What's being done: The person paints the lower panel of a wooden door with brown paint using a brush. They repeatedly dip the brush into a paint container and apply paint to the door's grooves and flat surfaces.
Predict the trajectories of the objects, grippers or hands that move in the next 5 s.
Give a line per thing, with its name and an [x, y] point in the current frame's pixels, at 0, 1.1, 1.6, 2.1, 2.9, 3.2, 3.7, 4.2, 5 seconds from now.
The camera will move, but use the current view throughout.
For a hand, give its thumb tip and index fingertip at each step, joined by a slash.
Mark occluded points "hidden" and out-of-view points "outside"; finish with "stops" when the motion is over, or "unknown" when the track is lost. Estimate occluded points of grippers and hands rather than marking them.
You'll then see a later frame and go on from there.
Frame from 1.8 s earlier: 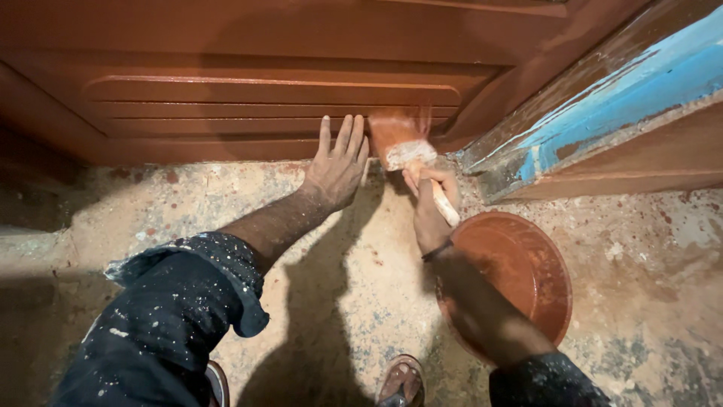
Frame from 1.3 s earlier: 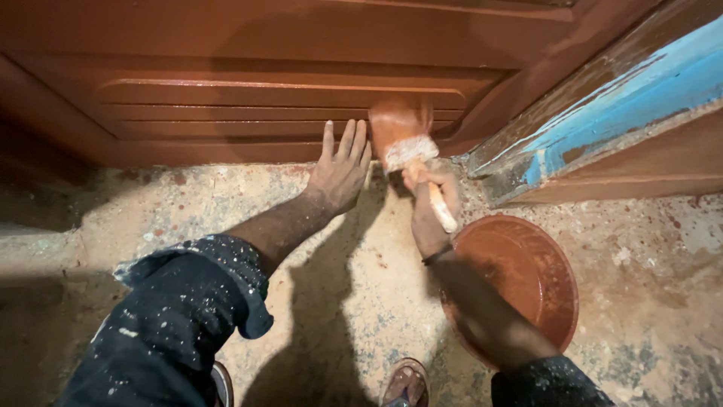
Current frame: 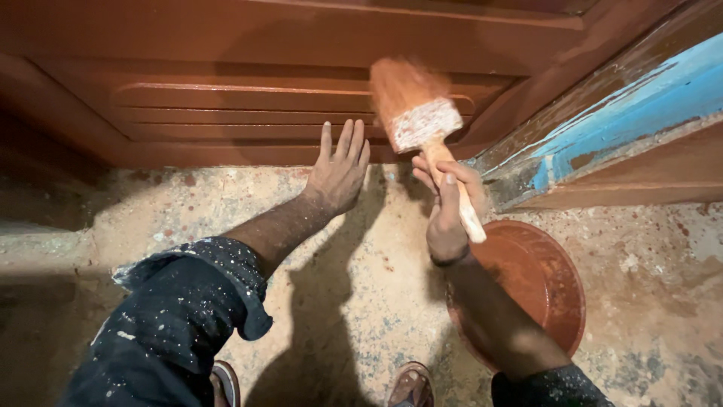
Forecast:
wide paintbrush with a pale handle: [426, 127] [406, 131] [409, 105] [369, 158] [361, 134] [338, 152] [314, 161] [298, 173] [263, 121]
left hand: [357, 179]/[362, 138] [348, 175]/[350, 132] [343, 180]/[345, 135] [333, 164]/[333, 132] [310, 174]/[306, 136] [290, 175]/[289, 134] [272, 170]/[268, 131] [256, 169]/[252, 132] [220, 166]/[214, 131]
right hand: [447, 180]/[440, 167] [431, 182]/[424, 173] [450, 162]/[436, 152] [394, 180]/[387, 174] [379, 188]/[373, 178] [360, 186]/[353, 179] [338, 185]/[331, 180] [325, 188]/[318, 184] [295, 183]/[286, 172]

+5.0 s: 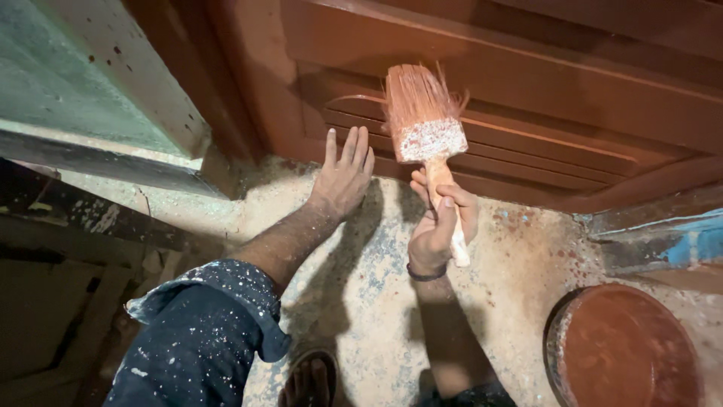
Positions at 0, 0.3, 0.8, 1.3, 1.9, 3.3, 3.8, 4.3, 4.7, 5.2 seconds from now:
wide paintbrush with a pale handle: [432, 142] [398, 178] [396, 180] [393, 181] [390, 165] [397, 162] [421, 172] [446, 160] [479, 157] [471, 164]
left hand: [367, 171]/[370, 140] [367, 168]/[368, 137] [367, 164]/[367, 132] [357, 166]/[358, 131] [350, 167]/[349, 130] [351, 164]/[351, 131] [376, 173]/[382, 138] [391, 176]/[399, 140] [396, 186]/[406, 148] [408, 188]/[418, 150]
right hand: [444, 203]/[439, 191] [413, 199]/[408, 193] [412, 199]/[406, 193] [411, 200]/[404, 193] [410, 193]/[403, 185] [410, 197]/[405, 189] [436, 204]/[430, 198] [457, 203]/[452, 194] [478, 216]/[475, 204] [486, 212]/[479, 197]

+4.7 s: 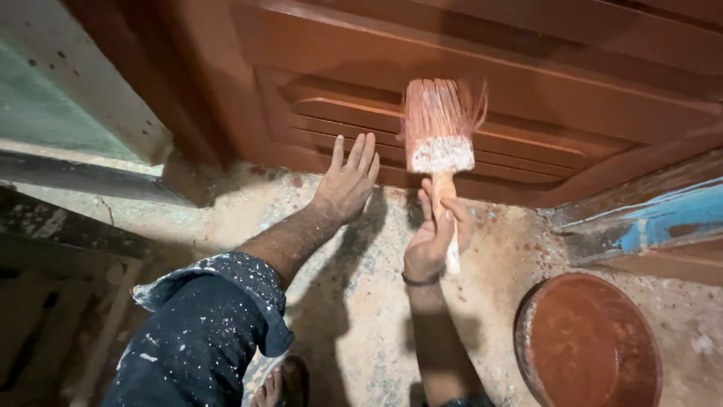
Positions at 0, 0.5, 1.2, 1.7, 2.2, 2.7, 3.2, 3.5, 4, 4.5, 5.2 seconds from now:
wide paintbrush with a pale handle: [442, 156] [435, 163] [435, 136] [436, 137] [482, 164] [423, 196] [440, 179] [456, 168] [453, 186] [440, 200] [458, 168]
left hand: [366, 187]/[374, 150] [378, 189]/[386, 152] [384, 181]/[391, 148] [387, 186]/[393, 150] [385, 191]/[393, 159] [382, 199]/[388, 164] [387, 195]/[394, 164] [390, 199]/[398, 170] [396, 205]/[407, 174] [397, 207]/[409, 174] [387, 202]/[397, 170]
right hand: [444, 213]/[440, 201] [451, 208]/[445, 195] [453, 167]/[456, 159] [444, 151]/[447, 150] [484, 183]/[488, 181] [442, 209]/[437, 206] [455, 215]/[451, 202] [474, 211]/[467, 198] [472, 218]/[465, 206] [460, 221]/[454, 213] [470, 218]/[465, 205]

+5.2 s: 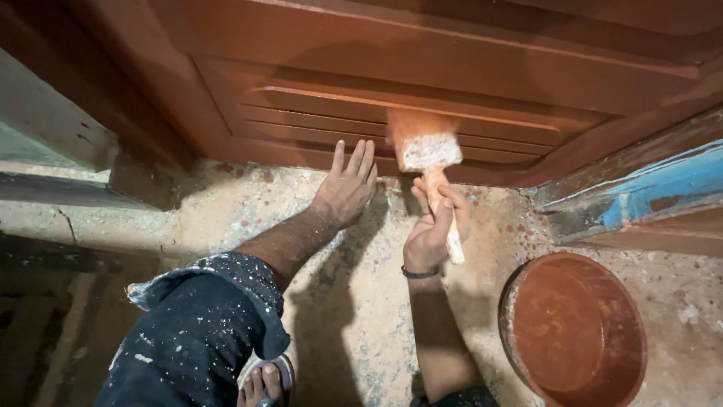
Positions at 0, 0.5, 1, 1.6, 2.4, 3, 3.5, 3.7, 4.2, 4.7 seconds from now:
wide paintbrush with a pale handle: [430, 153] [432, 160] [431, 175] [431, 172] [441, 146] [407, 152] [387, 139] [362, 179] [365, 173] [371, 157]
left hand: [363, 192]/[370, 158] [369, 190]/[377, 155] [380, 190]/[386, 156] [386, 189]/[392, 155] [369, 188]/[376, 151] [347, 183]/[352, 147] [330, 178]/[331, 145] stops
right hand: [446, 204]/[440, 192] [451, 204]/[445, 191] [456, 206]/[446, 196] [452, 203]/[444, 195] [452, 201]/[447, 188] [421, 202]/[417, 191] [402, 196]/[398, 185] [382, 199]/[375, 193] [384, 196]/[378, 190] [391, 195]/[386, 187]

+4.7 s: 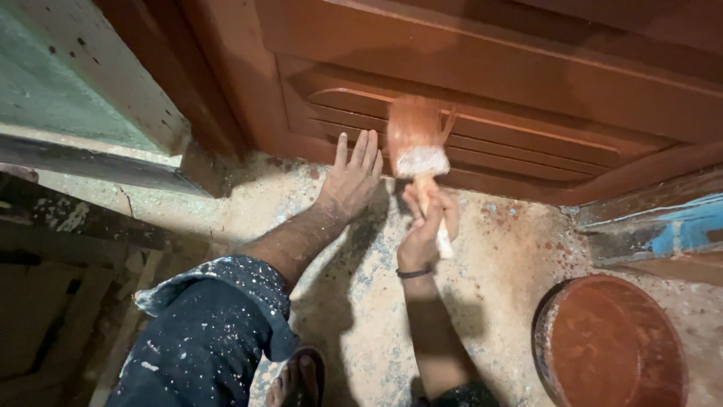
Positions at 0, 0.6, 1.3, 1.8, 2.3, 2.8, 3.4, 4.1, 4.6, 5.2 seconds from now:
wide paintbrush with a pale handle: [421, 163] [421, 179] [427, 182] [432, 188] [446, 194] [472, 195] [495, 201] [495, 202] [496, 207] [497, 195]
left hand: [372, 175]/[378, 144] [382, 177]/[388, 143] [391, 179]/[397, 149] [396, 182]/[401, 150] [410, 187]/[421, 150] [427, 191]/[442, 155] [445, 196]/[456, 164] [451, 194]/[463, 163] [456, 195]/[468, 163] [456, 186]/[469, 154]
right hand: [438, 202]/[434, 194] [439, 205]/[434, 198] [445, 207]/[439, 202] [452, 213]/[447, 205] [467, 217]/[463, 209] [486, 218]/[482, 211] [512, 224]/[506, 217] stops

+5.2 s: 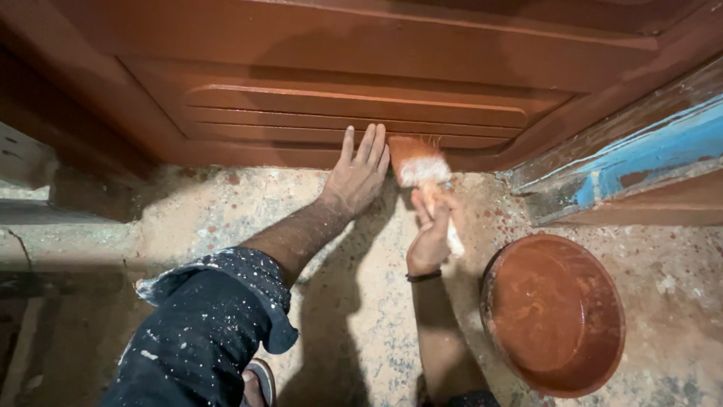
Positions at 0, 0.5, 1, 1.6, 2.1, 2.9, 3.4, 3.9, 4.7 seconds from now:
wide paintbrush with a pale handle: [424, 172] [412, 195] [572, 302] [570, 357] [599, 332] [689, 257] hidden hidden hidden
left hand: [381, 170]/[388, 134] [378, 177]/[387, 143] [364, 205]/[379, 170] [361, 204]/[371, 167] [358, 212]/[371, 177] [444, 231]/[464, 142] unknown
right hand: [444, 200]/[438, 194] [439, 201]/[430, 195] [584, 296]/[572, 300] [610, 354]/[597, 349] [602, 365]/[592, 356] [673, 225]/[655, 208] unknown

